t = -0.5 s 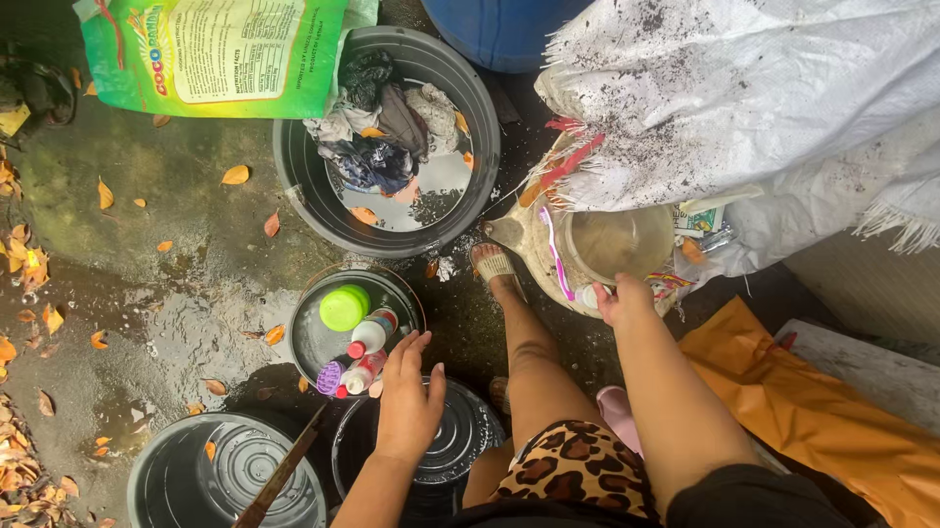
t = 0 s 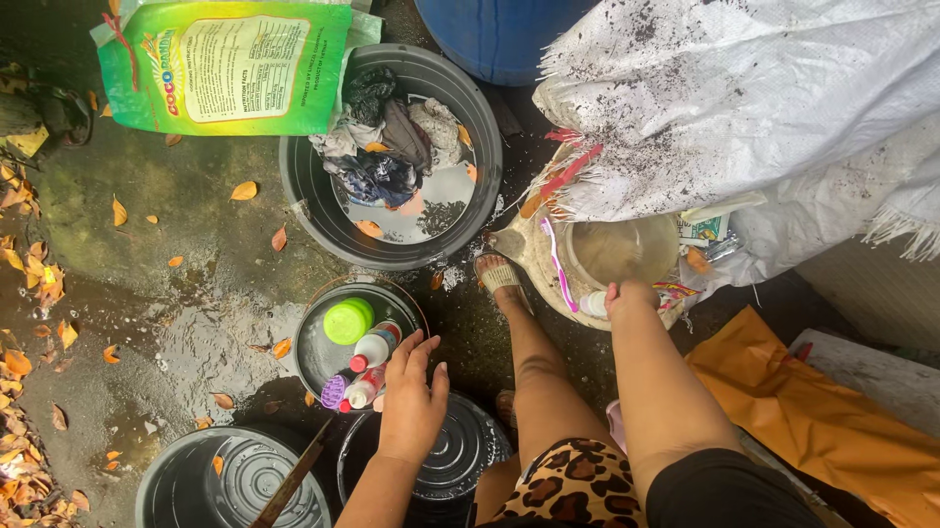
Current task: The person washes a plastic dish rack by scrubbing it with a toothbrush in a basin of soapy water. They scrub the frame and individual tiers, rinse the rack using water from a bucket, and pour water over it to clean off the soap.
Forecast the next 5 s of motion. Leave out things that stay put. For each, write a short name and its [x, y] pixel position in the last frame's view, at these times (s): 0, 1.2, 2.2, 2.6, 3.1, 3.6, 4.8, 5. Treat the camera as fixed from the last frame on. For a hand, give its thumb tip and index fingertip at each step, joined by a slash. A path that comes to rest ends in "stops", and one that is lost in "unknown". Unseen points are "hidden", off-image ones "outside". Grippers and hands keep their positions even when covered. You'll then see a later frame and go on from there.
translucent broken plastic dipper: [623, 251] [527, 308] [588, 279] outside outside outside outside outside
small white bottle: [593, 305] [652, 302] stops
pink Surf detergent sachet: [670, 293] [678, 262] [750, 301] stops
left hand: [442, 367]/[434, 340] [494, 343]/[484, 326] [547, 309]/[525, 278] outside outside outside [585, 16]/[563, 5] [525, 177]/[521, 174]
right hand: [635, 279]/[631, 276] [685, 257]/[701, 256] [700, 295]/[663, 295] outside outside outside outside [840, 44]/[791, 33]

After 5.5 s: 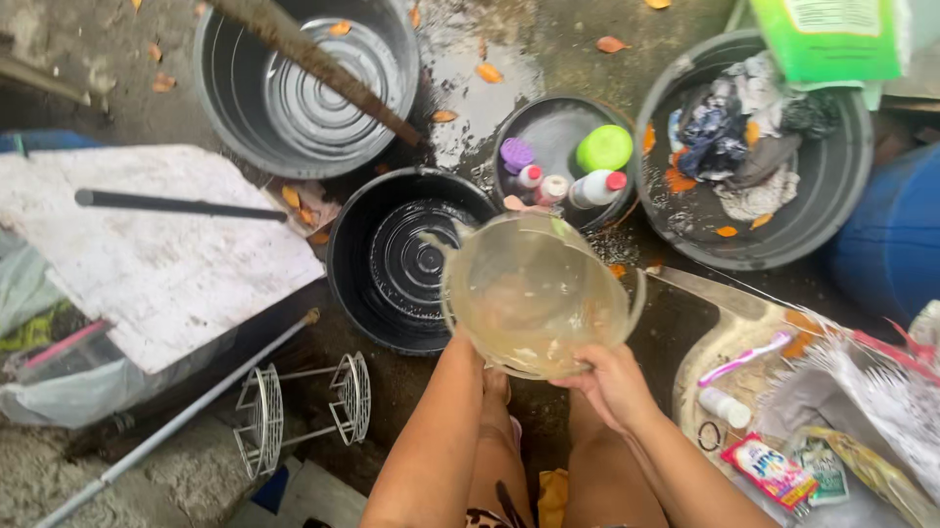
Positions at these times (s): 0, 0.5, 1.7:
translucent broken plastic dipper: [536, 296] [350, 332] [365, 294]
left hand: [500, 276]/[512, 263] [401, 339]/[416, 328] [367, 340]/[373, 331]
right hand: [582, 349]/[566, 332] [395, 340]/[393, 325] [411, 331]/[399, 323]

